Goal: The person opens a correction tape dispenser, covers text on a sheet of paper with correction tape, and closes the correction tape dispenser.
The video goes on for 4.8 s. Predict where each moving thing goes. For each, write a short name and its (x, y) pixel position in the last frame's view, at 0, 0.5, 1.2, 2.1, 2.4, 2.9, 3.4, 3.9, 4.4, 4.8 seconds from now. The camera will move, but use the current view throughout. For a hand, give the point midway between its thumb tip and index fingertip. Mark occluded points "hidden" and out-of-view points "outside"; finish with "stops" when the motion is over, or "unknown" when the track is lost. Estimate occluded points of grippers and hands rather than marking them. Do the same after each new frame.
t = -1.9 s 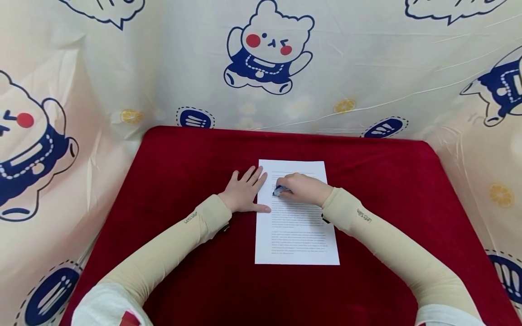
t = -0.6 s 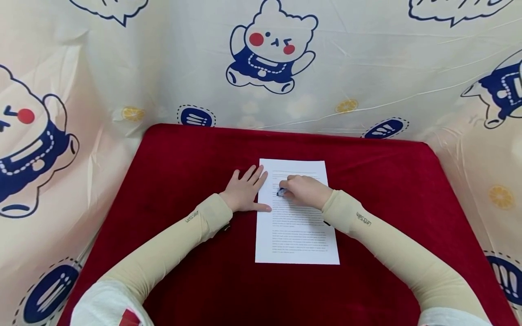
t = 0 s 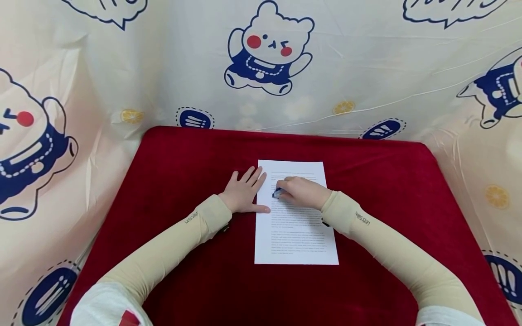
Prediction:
blue correction tape dispenser: (280, 192) (276, 192) (280, 192) (292, 191) (296, 192) (299, 192) (306, 185) (302, 191) (298, 193) (298, 192)
right hand: (272, 196) (270, 196) (274, 195) (286, 196) (289, 196) (293, 196) (297, 189) (294, 194) stops

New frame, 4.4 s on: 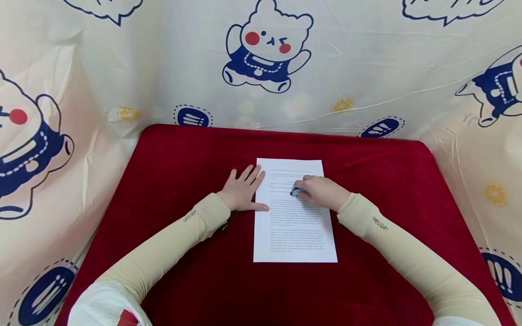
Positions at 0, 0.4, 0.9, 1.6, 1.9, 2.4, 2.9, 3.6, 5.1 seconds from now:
blue correction tape dispenser: (297, 191) (297, 191) (301, 191) (314, 190) (320, 191) (323, 191) (313, 181) (276, 192) (280, 192)
right hand: (289, 195) (290, 195) (295, 195) (307, 195) (313, 195) (317, 194) (303, 186) (269, 197) (272, 196)

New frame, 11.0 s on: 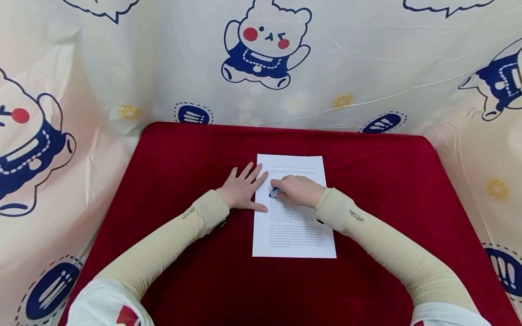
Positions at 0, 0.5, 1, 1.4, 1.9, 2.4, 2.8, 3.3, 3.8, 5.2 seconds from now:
blue correction tape dispenser: (276, 192) (278, 192) (283, 192) (287, 193) (285, 191) (274, 192) (275, 192) (286, 193) stops
right hand: (268, 195) (271, 195) (276, 196) (281, 197) (278, 195) (267, 196) (269, 195) (279, 197) (282, 192) (281, 192)

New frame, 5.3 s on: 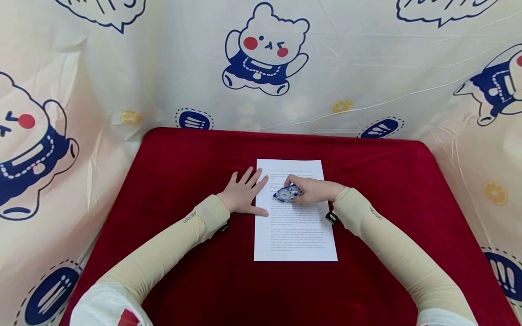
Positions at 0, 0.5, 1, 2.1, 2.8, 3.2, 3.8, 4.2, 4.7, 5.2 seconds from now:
blue correction tape dispenser: (287, 193) (287, 193) (289, 195) (290, 196) (309, 197) (315, 195) (302, 194) stops
right hand: (281, 196) (280, 197) (280, 198) (280, 199) (299, 198) (304, 197) (291, 196) stops

